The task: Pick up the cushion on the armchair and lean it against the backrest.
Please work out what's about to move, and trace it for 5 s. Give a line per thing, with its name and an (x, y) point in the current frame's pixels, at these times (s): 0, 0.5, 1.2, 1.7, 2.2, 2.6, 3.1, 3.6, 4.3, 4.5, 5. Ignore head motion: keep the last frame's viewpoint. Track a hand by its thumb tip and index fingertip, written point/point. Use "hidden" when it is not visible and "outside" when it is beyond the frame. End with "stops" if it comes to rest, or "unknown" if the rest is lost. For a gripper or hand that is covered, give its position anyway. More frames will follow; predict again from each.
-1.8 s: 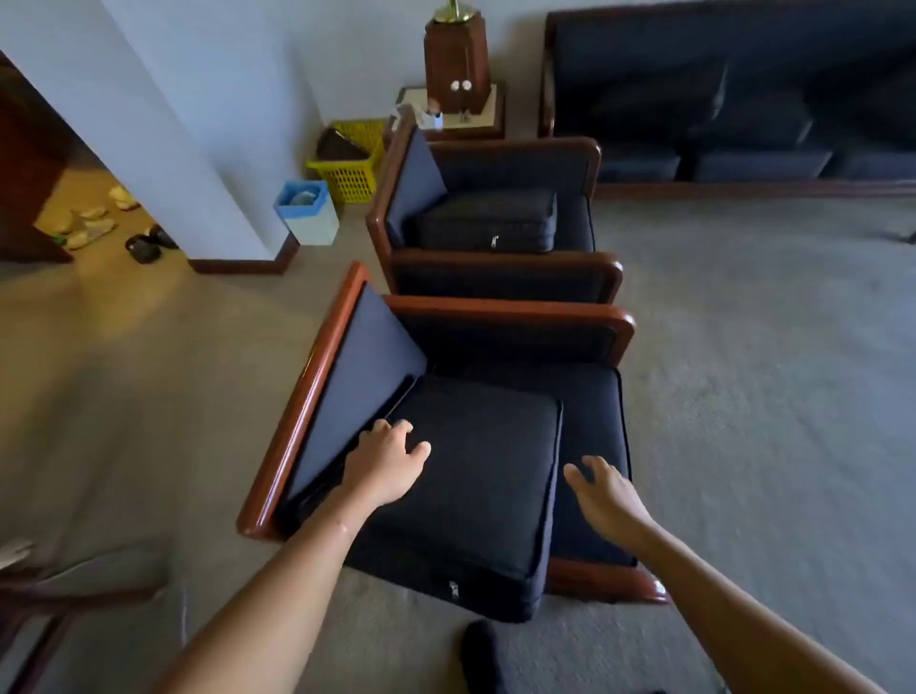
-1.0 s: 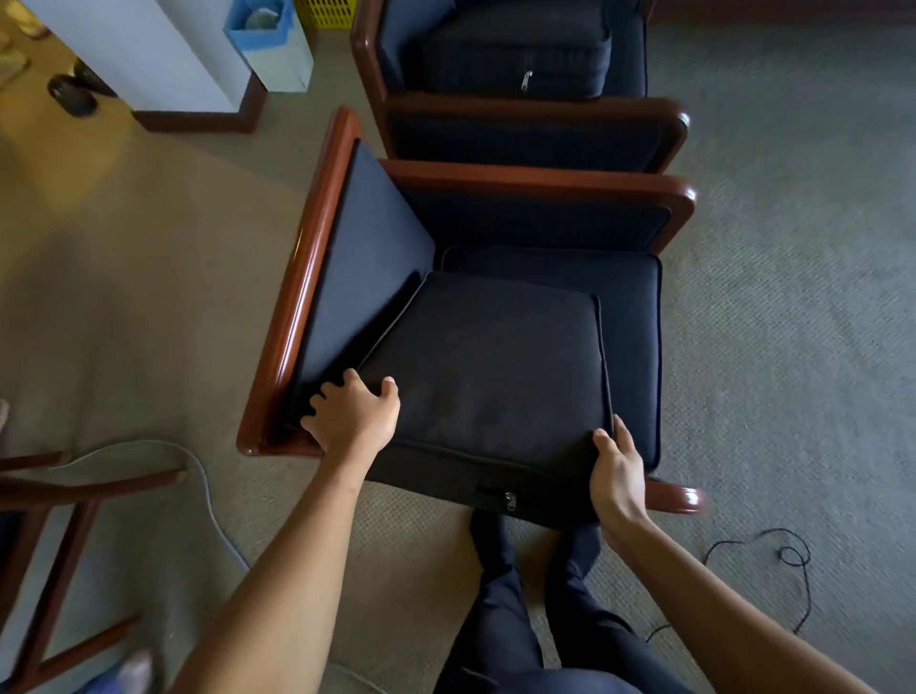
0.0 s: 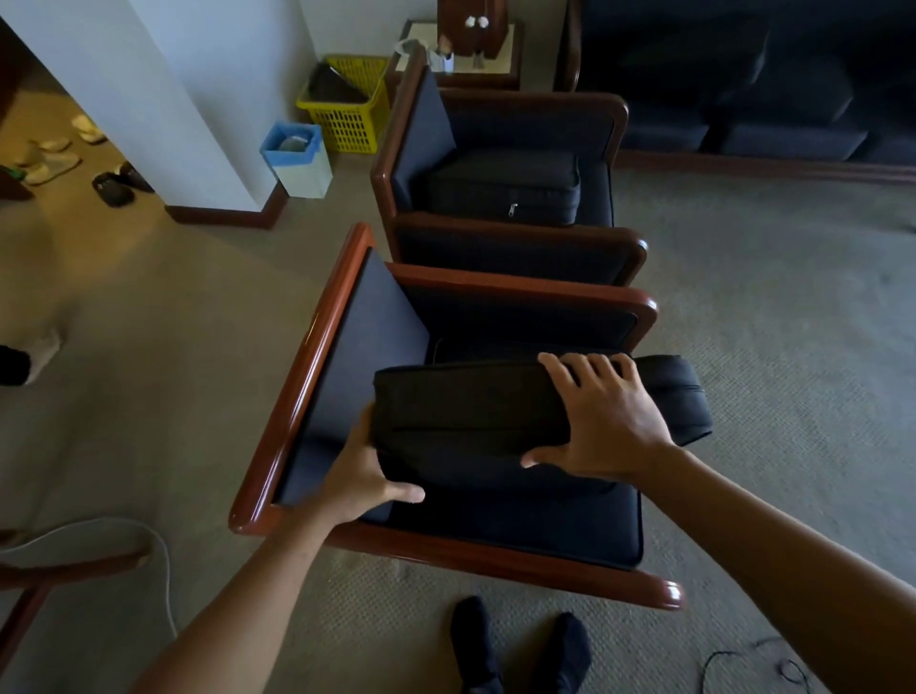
dark square cushion: (522, 422) (581, 418) (594, 438) (612, 475) (619, 449) (632, 408) (561, 382) (428, 363) (385, 386) (388, 382) (374, 415)
left hand: (426, 500)/(405, 406) (498, 454)/(463, 401) (725, 487)/(714, 410) (476, 412)/(461, 406) (473, 434)/(463, 413) (495, 473)/(462, 451) (472, 514)/(467, 484) (352, 495)/(308, 498) (308, 450)/(275, 484) (307, 450)/(279, 475) (461, 271)/(426, 274)
right hand: (520, 459)/(549, 355) (587, 445)/(628, 366) (778, 447)/(771, 416) (783, 489)/(787, 470) (800, 406)/(800, 422) (799, 300)/(793, 308) (649, 226)/(645, 230) (454, 197)/(447, 201) (366, 254)/(368, 246) (372, 248)/(371, 233) (507, 195)/(490, 179)

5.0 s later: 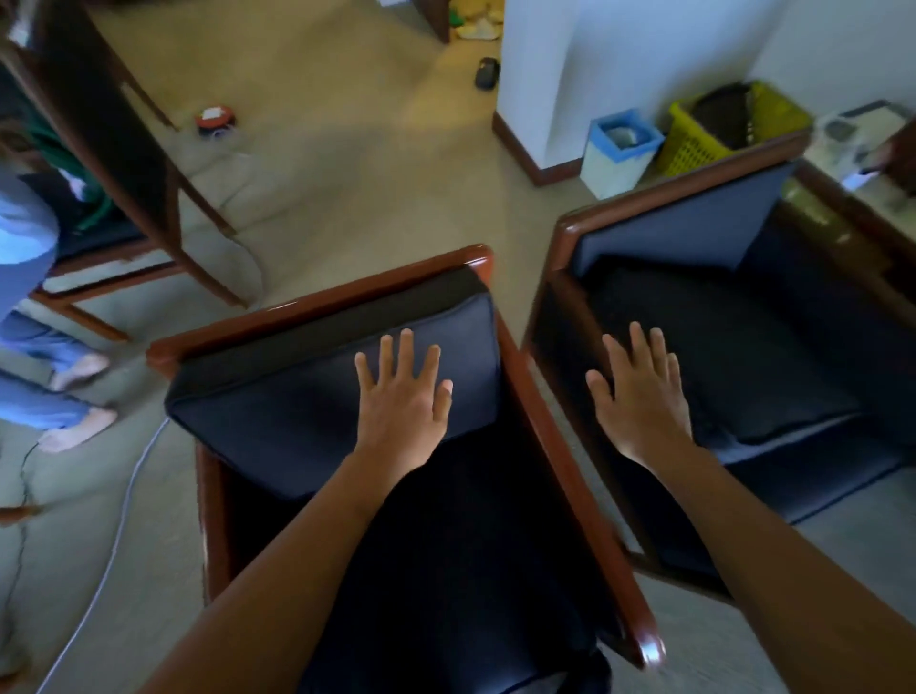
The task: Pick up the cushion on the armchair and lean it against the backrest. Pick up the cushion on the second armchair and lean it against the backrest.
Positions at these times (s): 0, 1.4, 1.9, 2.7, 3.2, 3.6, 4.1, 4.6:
dark square cushion: (716, 358) (716, 358) (717, 367) (872, 245) (830, 301) (785, 305) (744, 255) (695, 263)
left hand: (446, 382)/(431, 349) (688, 303)/(636, 289) (670, 303)/(599, 317) (796, 213)/(717, 235) (800, 325)/(720, 307) (776, 353)/(712, 299) (719, 291)/(681, 247) (655, 274)/(632, 224)
right hand: (597, 370)/(613, 335) (807, 302)/(801, 301) (764, 301)/(768, 312) outside outside (891, 300)/(841, 234) (843, 236)/(822, 185) (778, 232)/(753, 180)

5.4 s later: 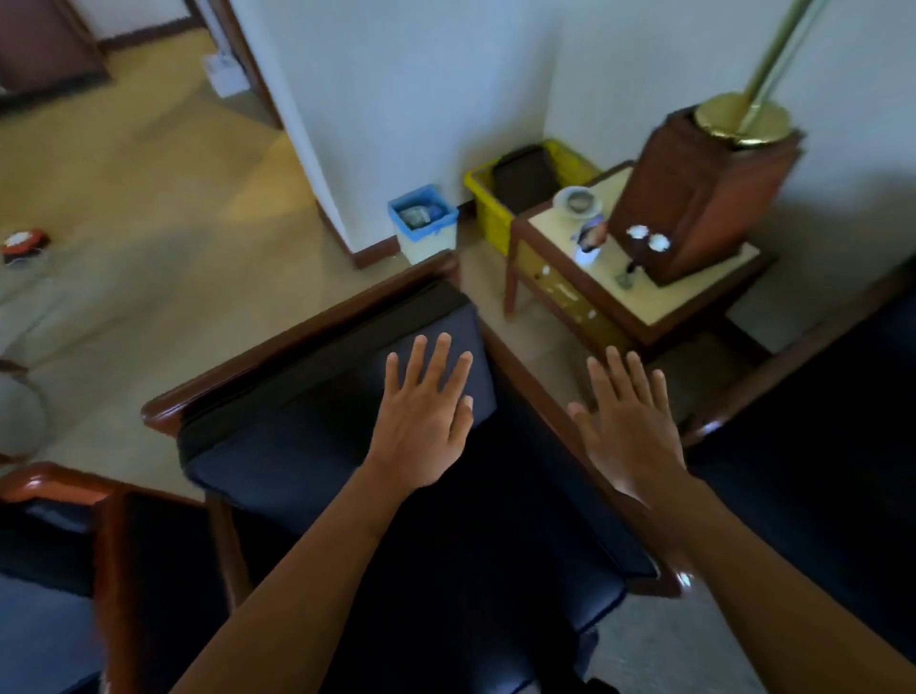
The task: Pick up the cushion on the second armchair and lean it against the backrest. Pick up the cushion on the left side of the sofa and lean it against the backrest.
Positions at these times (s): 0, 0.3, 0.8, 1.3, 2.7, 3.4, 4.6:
left hand: (467, 401)/(462, 362) (725, 420)/(715, 369) outside outside outside outside outside
right hand: (580, 399)/(598, 353) (883, 474)/outside outside outside outside outside outside

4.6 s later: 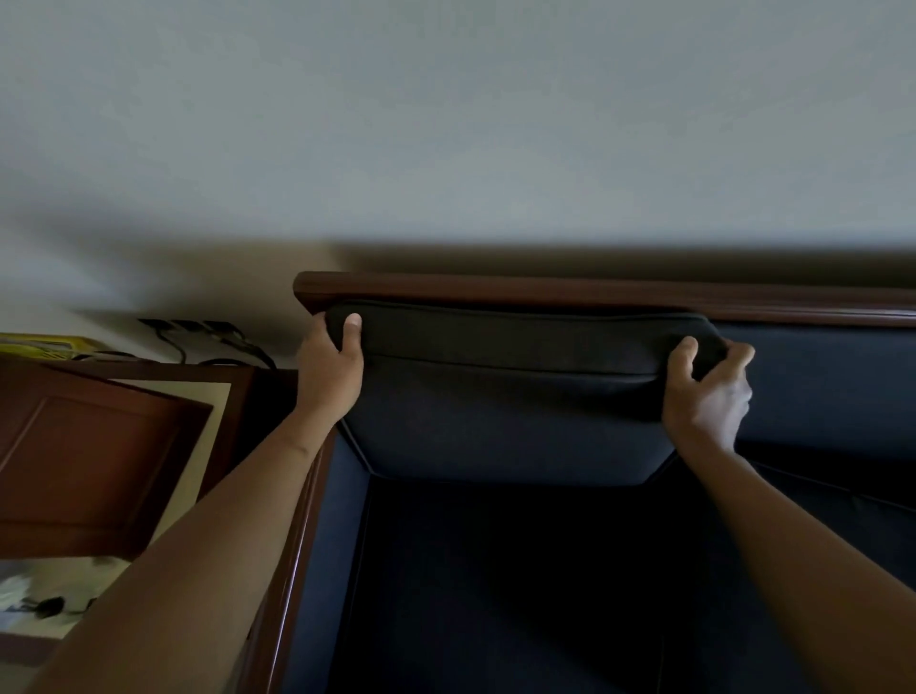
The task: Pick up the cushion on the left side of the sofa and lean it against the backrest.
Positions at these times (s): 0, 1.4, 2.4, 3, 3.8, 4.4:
dark square cushion: (515, 393) (430, 356) stops
dark square cushion: (809, 587) (896, 653) outside outside hidden outside
left hand: (351, 311)/(338, 313) (755, 509)/(653, 481) outside outside unknown
right hand: (692, 342)/(715, 353) outside outside outside outside outside

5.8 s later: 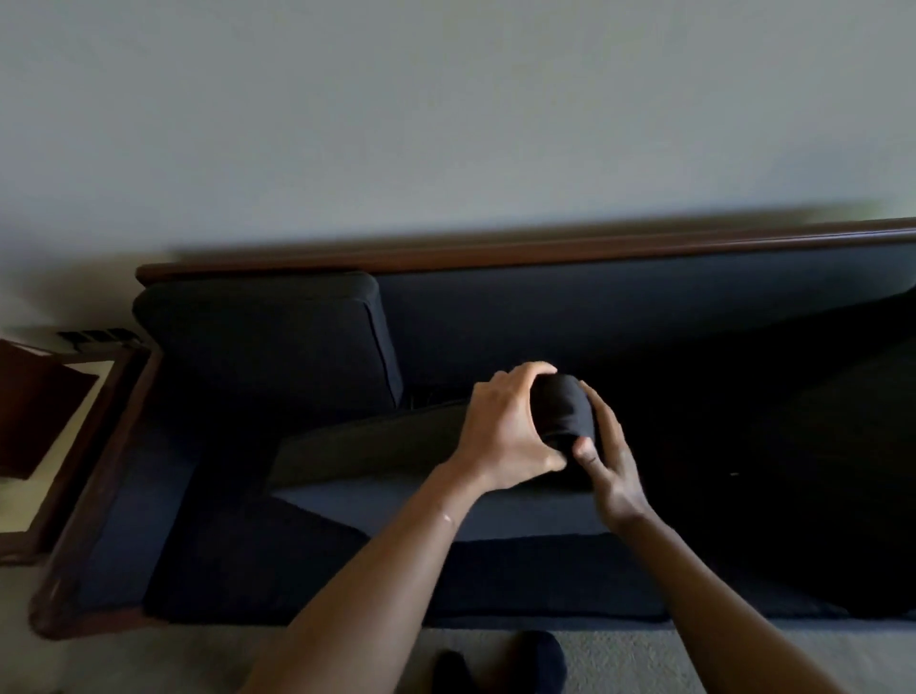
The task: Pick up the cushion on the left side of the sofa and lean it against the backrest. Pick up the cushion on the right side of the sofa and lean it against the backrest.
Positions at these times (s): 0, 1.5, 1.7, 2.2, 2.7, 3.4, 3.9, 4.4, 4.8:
dark square cushion: (437, 469) (526, 397) (536, 349) (512, 323) (511, 321) (505, 327) stops
dark square cushion: (837, 436) (837, 436) (837, 436) (837, 436) (837, 436) (837, 436) (891, 480) (894, 486) (896, 469)
left hand: (568, 459)/(555, 374) (394, 344)/(367, 353) (412, 296)/(381, 307) (403, 283)/(374, 281) (450, 284)/(436, 274) (790, 333)/(773, 310) outside outside outside
right hand: (574, 438)/(578, 390) (665, 330)/(674, 323) (676, 287)/(683, 280) (619, 265)/(629, 260) (612, 272)/(635, 262) outside outside outside outside

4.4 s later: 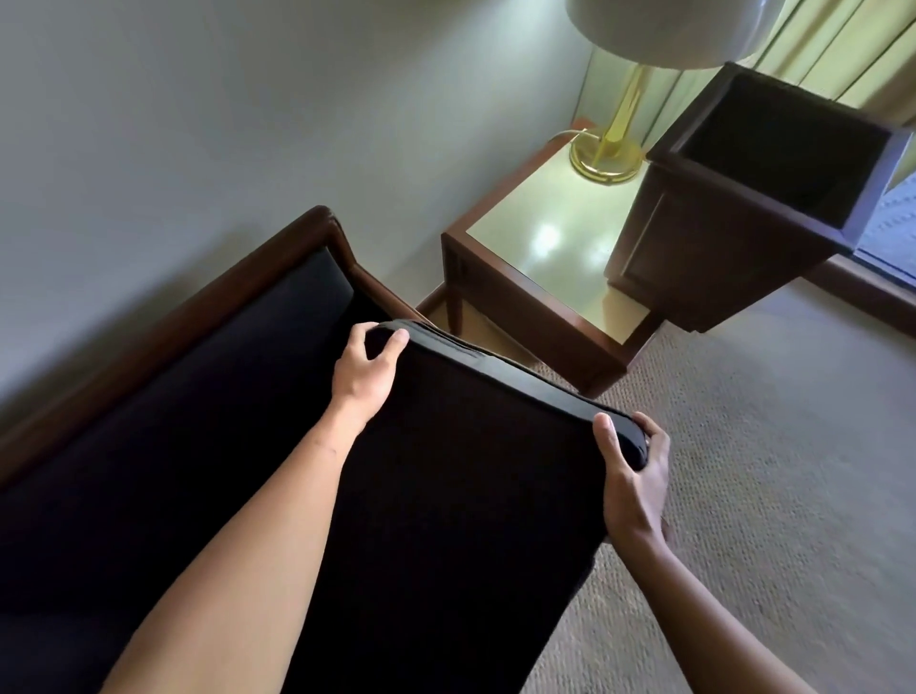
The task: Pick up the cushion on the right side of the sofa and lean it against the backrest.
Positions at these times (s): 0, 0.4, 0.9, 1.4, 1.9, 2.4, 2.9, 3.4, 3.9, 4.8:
dark square cushion: (465, 508) (377, 628) outside outside outside outside outside outside (162, 480) (228, 411)
left hand: (402, 329)/(383, 326) (230, 437)/(214, 440) outside outside outside outside outside outside outside (20, 498)/(37, 512)
right hand: (605, 420)/(630, 410) (533, 564)/(570, 505) outside/(329, 672) outside outside outside outside (261, 542)/(272, 527) (326, 284)/(337, 284) (327, 281)/(335, 267)

